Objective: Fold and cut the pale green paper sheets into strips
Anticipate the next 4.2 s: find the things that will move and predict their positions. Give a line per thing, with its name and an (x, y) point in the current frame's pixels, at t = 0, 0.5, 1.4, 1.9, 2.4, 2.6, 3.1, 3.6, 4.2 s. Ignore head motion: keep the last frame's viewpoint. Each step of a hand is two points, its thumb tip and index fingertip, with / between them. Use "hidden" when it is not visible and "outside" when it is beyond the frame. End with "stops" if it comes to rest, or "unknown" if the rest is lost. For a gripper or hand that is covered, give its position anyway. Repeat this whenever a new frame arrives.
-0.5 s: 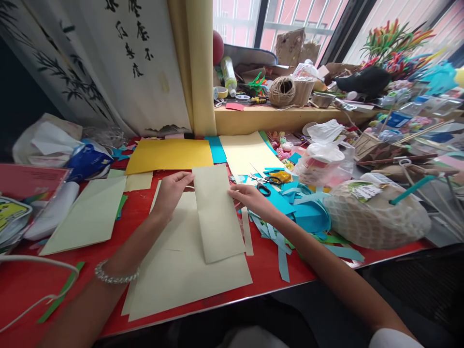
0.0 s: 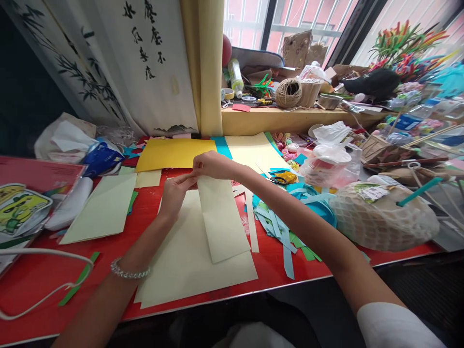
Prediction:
pale green paper rectangle: (222, 217) (223, 201) (221, 208) (208, 207) (207, 196) (206, 171) (203, 195) (214, 198) (245, 173)
left hand: (198, 176)/(201, 173) (205, 182)/(208, 183) (197, 243)/(200, 256) (194, 247)/(199, 250) (190, 253)/(194, 255) (198, 274)/(207, 277) (200, 148)/(203, 143) (203, 143)/(209, 134) (219, 203)/(225, 201)
right hand: (195, 171)/(196, 174) (199, 154)/(205, 155) (208, 121)/(216, 134) (199, 177)/(201, 168) (195, 145)/(201, 153) (211, 121)/(215, 133) (204, 144)/(207, 152) (197, 126)/(201, 138) (242, 63)/(249, 86)

